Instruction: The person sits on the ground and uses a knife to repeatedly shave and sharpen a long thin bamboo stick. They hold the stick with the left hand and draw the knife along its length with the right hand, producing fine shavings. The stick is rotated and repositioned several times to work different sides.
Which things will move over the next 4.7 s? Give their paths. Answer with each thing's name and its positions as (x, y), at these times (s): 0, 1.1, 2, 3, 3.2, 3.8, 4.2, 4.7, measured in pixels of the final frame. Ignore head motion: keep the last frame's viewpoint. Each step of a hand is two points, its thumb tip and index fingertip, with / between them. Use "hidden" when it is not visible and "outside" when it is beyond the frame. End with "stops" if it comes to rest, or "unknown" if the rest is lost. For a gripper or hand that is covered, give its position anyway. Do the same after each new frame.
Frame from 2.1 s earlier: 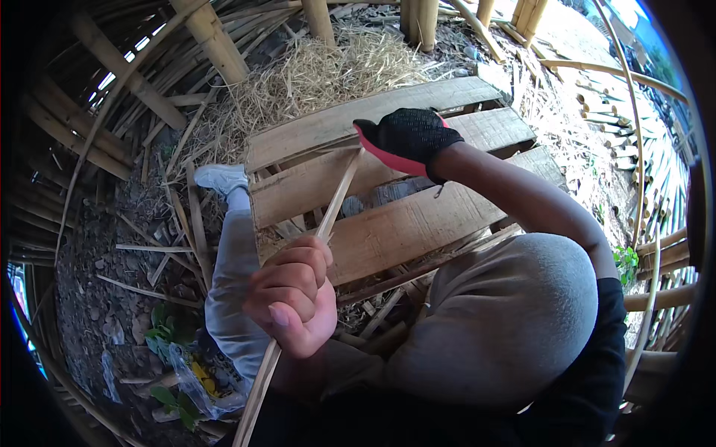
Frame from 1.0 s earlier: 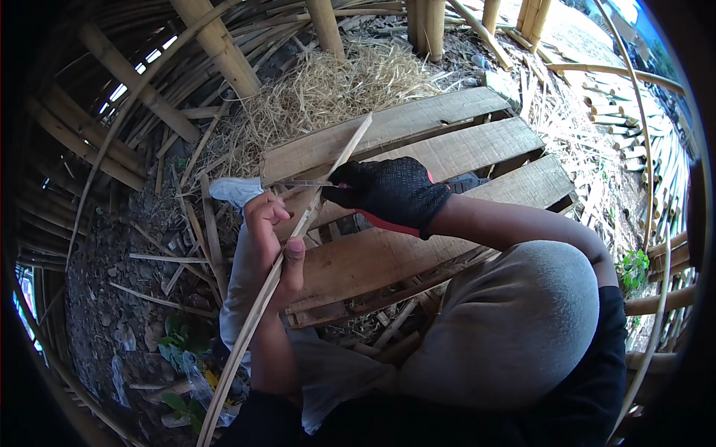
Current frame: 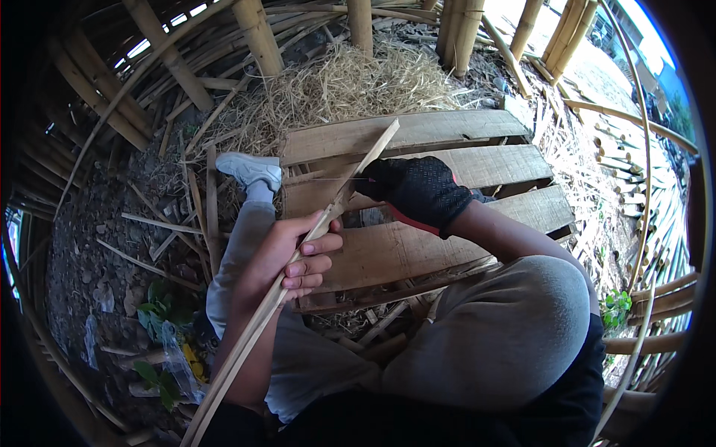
long thin bamboo stick: (282, 282) (293, 294) (284, 290) (291, 293) (285, 285) stops
small knife with purple handle: (354, 179) (360, 194) (380, 157) (397, 135) (439, 95) (360, 173) (378, 160) (391, 141)
left hand: (317, 211)/(332, 230) (328, 230)/(333, 243) (314, 236)/(318, 244) (326, 243)/(330, 251) (304, 245)/(312, 252) (309, 243)/(316, 252) stops
right hand: (379, 192)/(360, 183) (387, 198)/(378, 190) (388, 174)/(390, 168) (417, 132)/(433, 129) (442, 104)/(453, 106) (380, 184)/(365, 179) (391, 168)/(392, 166) (402, 148)/(416, 144)

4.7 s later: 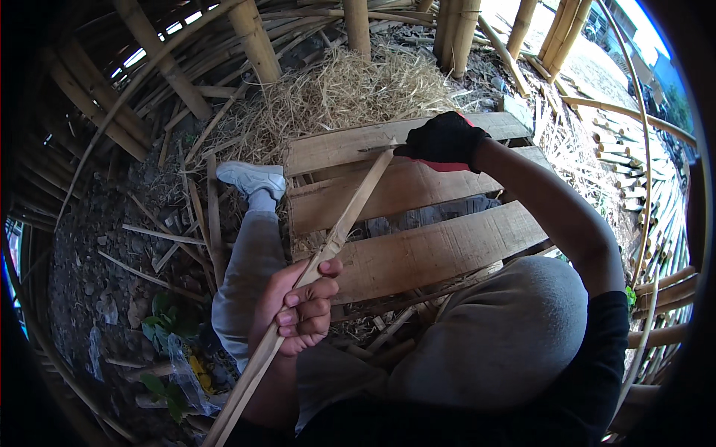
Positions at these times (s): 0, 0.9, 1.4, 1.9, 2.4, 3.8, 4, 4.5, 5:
long thin bamboo stick: (295, 295) (296, 297) (288, 300) (284, 297) (296, 293) (293, 292) (306, 291) (292, 277) (288, 284)
small knife with purple handle: (394, 146) (410, 120) (387, 123) (395, 121) (451, 113) (366, 160) (373, 173) (397, 125) (379, 147)
left hand: (318, 260)/(324, 266) (316, 267)/(318, 271) (298, 268)/(309, 278) (282, 281)/(292, 298) (283, 284)/(295, 303) (308, 259)/(321, 274) (319, 259)/(332, 270) (303, 241)/(317, 254) (317, 222)/(330, 234)
right hand: (406, 154)/(419, 149) (426, 127)/(409, 122) (401, 128)/(402, 123) (405, 129)/(414, 129) (448, 124)/(467, 123) (383, 169)/(378, 165) (385, 187)/(387, 182) (414, 136)/(402, 130) (391, 168)/(376, 164)

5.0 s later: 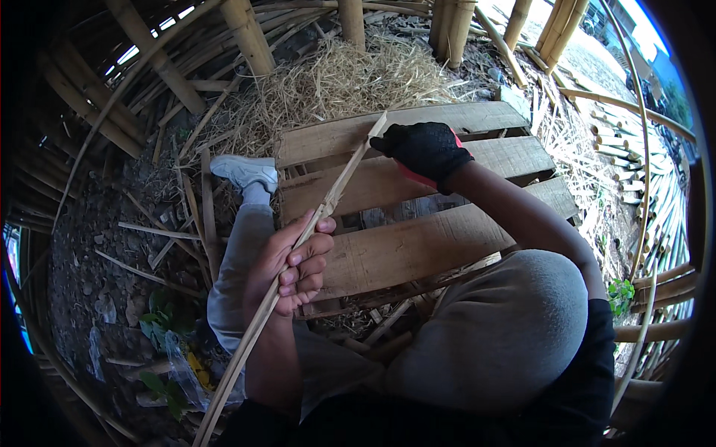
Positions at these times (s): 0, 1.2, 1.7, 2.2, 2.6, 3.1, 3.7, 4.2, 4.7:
long thin bamboo stick: (280, 279) (289, 284) (286, 283) (296, 284) (288, 283) (276, 289) stops
small knife with purple handle: (373, 137) (390, 130) (380, 127) (356, 179) (381, 140) (352, 158) (351, 156) (371, 128) (345, 152)
left hand: (308, 215)/(322, 227) (314, 213)/(324, 240) (312, 214)/(324, 238) (319, 215)/(331, 240) (316, 214)/(327, 238) (305, 226)/(310, 232) (300, 228)/(308, 236) (303, 226)/(310, 234) (304, 225)/(314, 234)
right hand: (385, 158)/(370, 155) (391, 139)/(405, 144) (389, 133)/(405, 136) (373, 184)/(373, 176) (393, 147)/(393, 146) (370, 166)/(359, 164) (372, 163)/(359, 161) (376, 134)/(401, 142) (356, 155)/(360, 151)

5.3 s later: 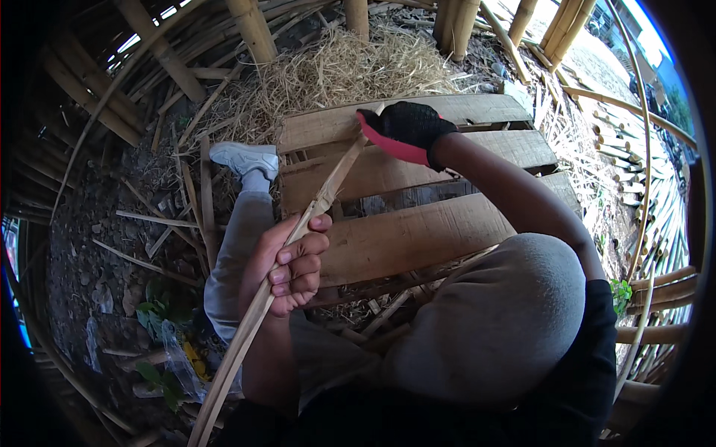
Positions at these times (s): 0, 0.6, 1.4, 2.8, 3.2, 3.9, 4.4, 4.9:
long thin bamboo stick: (272, 278) (284, 271) (224, 253) (263, 265) (257, 268) (273, 263) stops
small knife with purple handle: (359, 123) (421, 67) (396, 73) (300, 157) (307, 119) (298, 160) (378, 31) (422, 32)
left hand: (305, 216)/(316, 224) (310, 216)/(322, 225) (241, 200)/(256, 204) (259, 190)/(306, 180) (271, 194)/(304, 173) (277, 194)/(319, 193) (291, 197)/(327, 181) (286, 213)/(321, 200)
right hand: (363, 116)/(391, 137) (420, 62)/(441, 86) (399, 82)/(398, 67) (323, 176)/(302, 161) (317, 160)/(311, 125) (323, 196)/(306, 169) (380, 37)/(389, 56) (405, 37)/(413, 61)

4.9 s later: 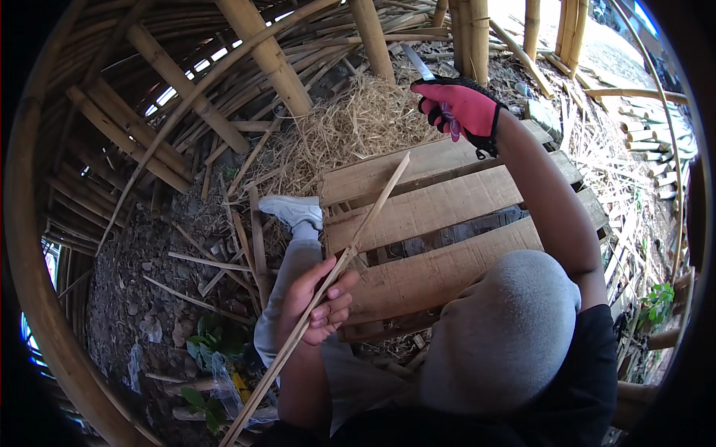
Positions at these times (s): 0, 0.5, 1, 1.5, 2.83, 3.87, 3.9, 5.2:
long thin bamboo stick: (315, 304) (314, 308) (299, 316) (258, 307) (285, 309) (306, 312) (308, 313) (351, 330)
small knife with purple handle: (430, 80) (392, 108) (369, 183) (380, 193) (385, 246) (444, 255) (444, 251) (408, 236)
left hand: (329, 261)/(359, 248) (322, 257)/(359, 263) (308, 283)/(329, 286) (264, 275)/(280, 271) (294, 276)/(308, 279) (313, 282)/(333, 281) (315, 282)/(336, 280) (366, 288)/(377, 299)
right hand: (416, 89)/(428, 109) (383, 120)/(389, 141) (381, 195)/(381, 183) (393, 197)/(395, 191) (397, 248)/(396, 236) (455, 249)/(471, 241) (458, 247)/(476, 240) (429, 237)/(422, 230)

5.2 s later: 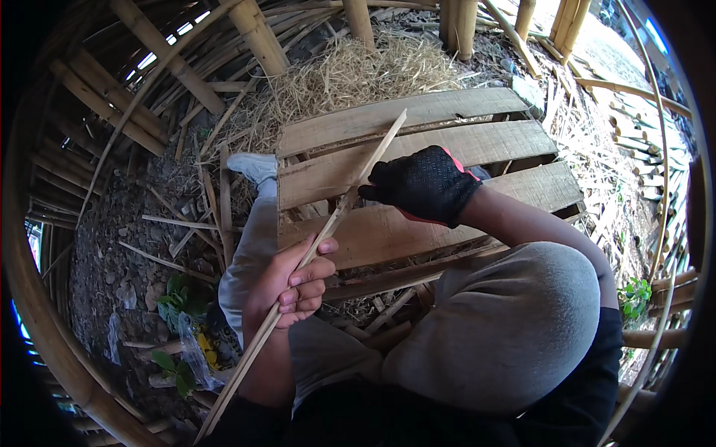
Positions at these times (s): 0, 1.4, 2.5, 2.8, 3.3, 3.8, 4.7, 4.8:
small knife with purple handle: (362, 188) (399, 131) (378, 159) (390, 134) (394, 133) (437, 86) (388, 156) (390, 153)
left hand: (311, 236)/(321, 248) (314, 242)/(320, 252) (311, 235)/(316, 247) (315, 238)/(321, 252) (312, 241)/(320, 252) (301, 247)/(309, 259) (307, 250)/(333, 253) (307, 249)/(333, 252)
right hand: (384, 190)/(379, 183) (409, 144)/(414, 136) (394, 168)/(375, 163) (400, 144)/(404, 146) (399, 134)/(406, 134) (436, 84)/(461, 100) (390, 176)/(394, 166) (396, 166)/(398, 158)

